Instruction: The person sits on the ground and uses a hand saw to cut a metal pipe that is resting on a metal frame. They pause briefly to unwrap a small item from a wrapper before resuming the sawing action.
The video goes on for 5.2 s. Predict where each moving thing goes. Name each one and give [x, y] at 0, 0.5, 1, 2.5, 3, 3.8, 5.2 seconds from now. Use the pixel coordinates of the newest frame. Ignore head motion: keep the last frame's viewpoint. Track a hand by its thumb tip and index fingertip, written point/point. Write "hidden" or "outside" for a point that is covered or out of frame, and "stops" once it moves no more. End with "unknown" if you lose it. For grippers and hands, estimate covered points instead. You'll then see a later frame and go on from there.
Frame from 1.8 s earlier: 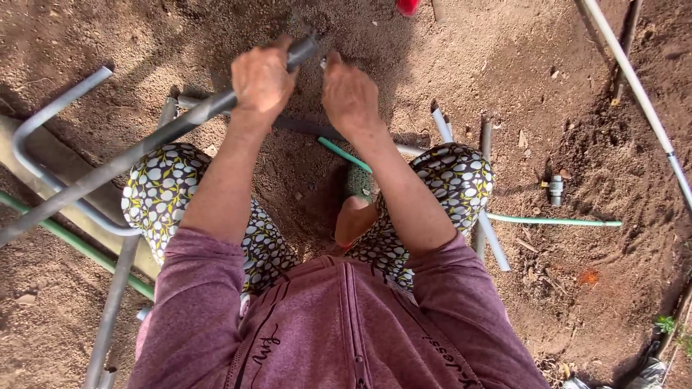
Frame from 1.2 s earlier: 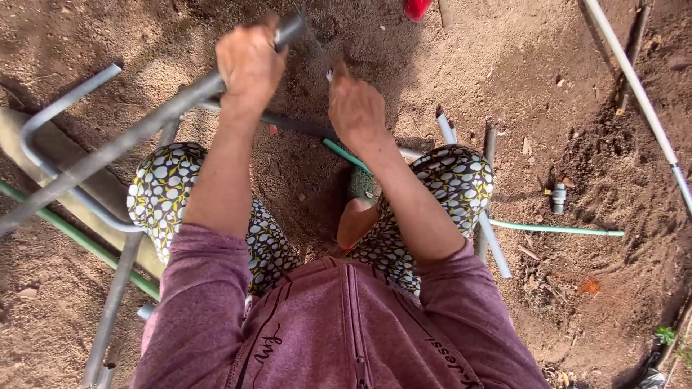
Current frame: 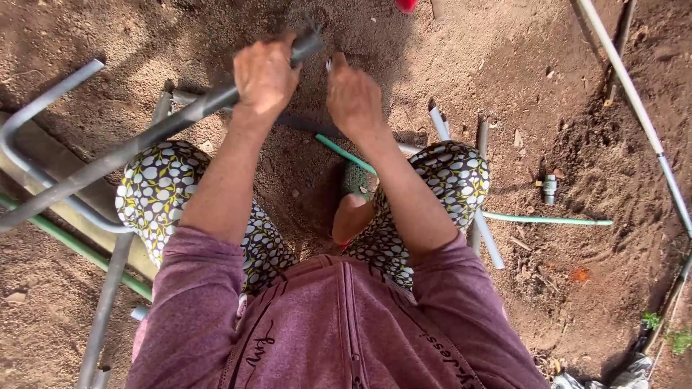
hacksaw blade with wrapped grip: [321, 48] [318, 44] [318, 42] [324, 63] stops
left hand: [279, 44]/[280, 39] [274, 34]/[277, 33] [277, 43]/[280, 37] [297, 70]/[290, 55] [301, 75]/[295, 65] [308, 74]/[299, 75] [305, 71]/[298, 64]
right hand: [338, 72]/[340, 71] [335, 68]/[337, 71] [335, 67]/[336, 65] [342, 90]/[344, 95] [338, 80]/[342, 81] stops

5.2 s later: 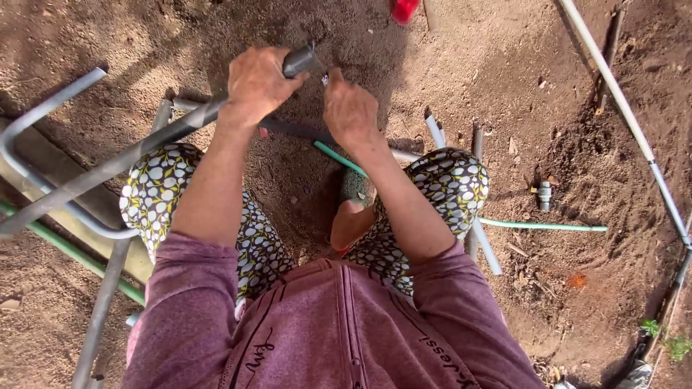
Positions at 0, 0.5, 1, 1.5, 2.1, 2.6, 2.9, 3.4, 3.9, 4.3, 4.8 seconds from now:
long gray straight pipe: [157, 140] [154, 130] [157, 134] [152, 126] [139, 113] [144, 117] [158, 134] [157, 132] [159, 132] [154, 122] [145, 109]
hacksaw blade with wrapped grip: [318, 59] [315, 55] [316, 54] [315, 59] [309, 73] [307, 68] [316, 55] [314, 50] [316, 52] [313, 65] [310, 61]
left hand: [298, 72]/[291, 65] [292, 65]/[285, 54] [289, 53]/[281, 61] [281, 63]/[281, 49] [258, 44]/[259, 36] [267, 53]/[265, 40] [286, 56]/[281, 61] [283, 42]/[279, 48] [288, 40]/[278, 49] [278, 46]/[274, 52] [271, 43]/[266, 40]
right hand: [335, 78]/[338, 80] [331, 77]/[337, 76] [329, 77]/[333, 81] [330, 82]/[334, 82] [333, 103]/[336, 97] [329, 96]/[334, 92] [328, 80]/[333, 82] [330, 78]/[332, 80] [333, 78]/[332, 80] [331, 95]/[334, 96] [327, 91]/[330, 89]

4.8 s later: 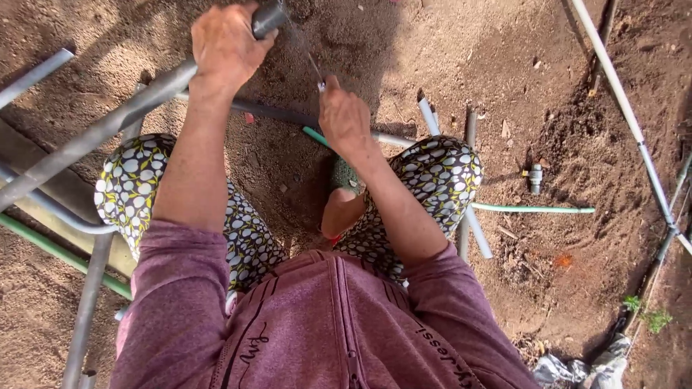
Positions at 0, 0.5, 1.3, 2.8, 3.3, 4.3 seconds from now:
long gray straight pipe: [138, 106] [149, 118] [149, 116] [146, 102] [147, 104] [149, 128]
hacksaw blade with wrapped grip: [308, 56] [311, 47] [309, 35] [309, 40] [304, 31] [317, 46]
left hand: [268, 37]/[263, 34] [276, 47]/[276, 42] [278, 46]/[277, 33] [269, 23]/[250, 18] [272, 30]/[259, 22] [285, 57]/[282, 51]
right hand: [326, 87]/[329, 85] [321, 79]/[332, 68] [333, 80]/[320, 40] [329, 66]/[333, 75] [326, 43]/[337, 63] [328, 69]/[340, 72]

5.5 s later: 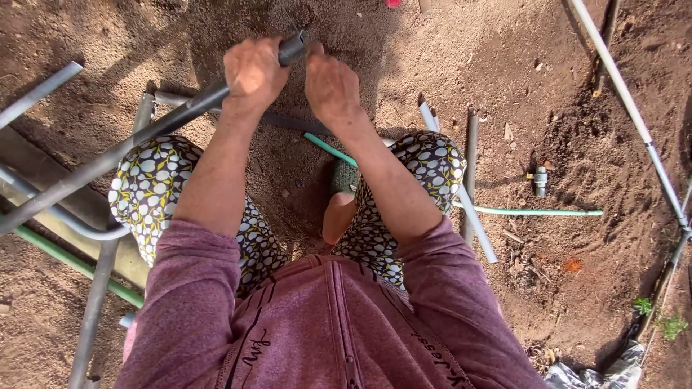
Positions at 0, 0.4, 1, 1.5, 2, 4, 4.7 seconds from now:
long gray straight pipe: [151, 132] [147, 129] [132, 117] [131, 116] [143, 121] [151, 123] [130, 121]
hacksaw blade with wrapped grip: [304, 38] [305, 36] [292, 42] [290, 41] [296, 29] [309, 33] [301, 40]
left hand: [283, 35]/[276, 49] [274, 43]/[275, 38] [258, 32]/[250, 39] [251, 28]/[247, 28] [265, 31]/[263, 36] [273, 34]/[268, 32] [263, 26]/[260, 29]
right hand: [319, 64]/[322, 57] [317, 62]/[324, 60] [313, 69]/[318, 66] [314, 76]/[316, 76] [313, 62]/[316, 60] [328, 60]/[329, 63] [328, 76]/[331, 77]

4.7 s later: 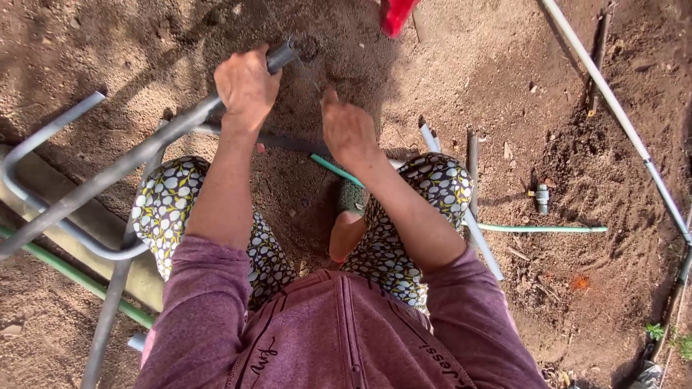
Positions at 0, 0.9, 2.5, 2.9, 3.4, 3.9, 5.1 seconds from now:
long gray straight pipe: [147, 149] [130, 150] [144, 158] [149, 154] [151, 145] [154, 146] [152, 133]
hacksaw blade with wrapped grip: [304, 68] [292, 54] [300, 66] [299, 62] [301, 70] stops
left hand: [268, 58]/[265, 60] [253, 40]/[249, 49] [266, 51]/[268, 68] [269, 55]/[267, 68] [259, 60]/[260, 58] [261, 56]/[261, 56] [265, 59]/[255, 50]
right hand: [330, 99]/[332, 100] [325, 95]/[329, 94] [318, 89]/[323, 88] [319, 84]/[324, 78] [324, 99]/[329, 100] [330, 101]/[337, 111] [332, 101]/[334, 104]

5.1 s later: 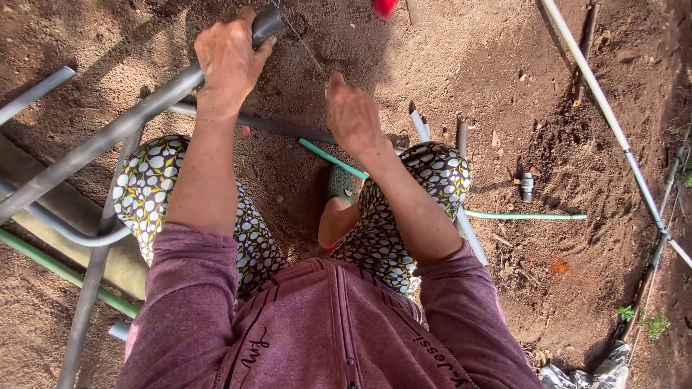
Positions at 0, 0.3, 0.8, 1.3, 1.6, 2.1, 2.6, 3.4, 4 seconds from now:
long gray straight pipe: [141, 113] [144, 123] [146, 121] [148, 121] [151, 129] [154, 129] [158, 129] [159, 129] [153, 139]
hacksaw blade with wrapped grip: [306, 48] [312, 47] [314, 44] [312, 48] [325, 41] [319, 42] [318, 50] [313, 49] [315, 45]
left hand: [264, 38]/[253, 27] [267, 58]/[266, 41] [275, 49]/[265, 28] [282, 42]/[273, 38] [290, 48]/[285, 45] [294, 46]/[288, 60] [299, 70]/[291, 56] [290, 62]/[286, 51] [294, 60]/[290, 53]

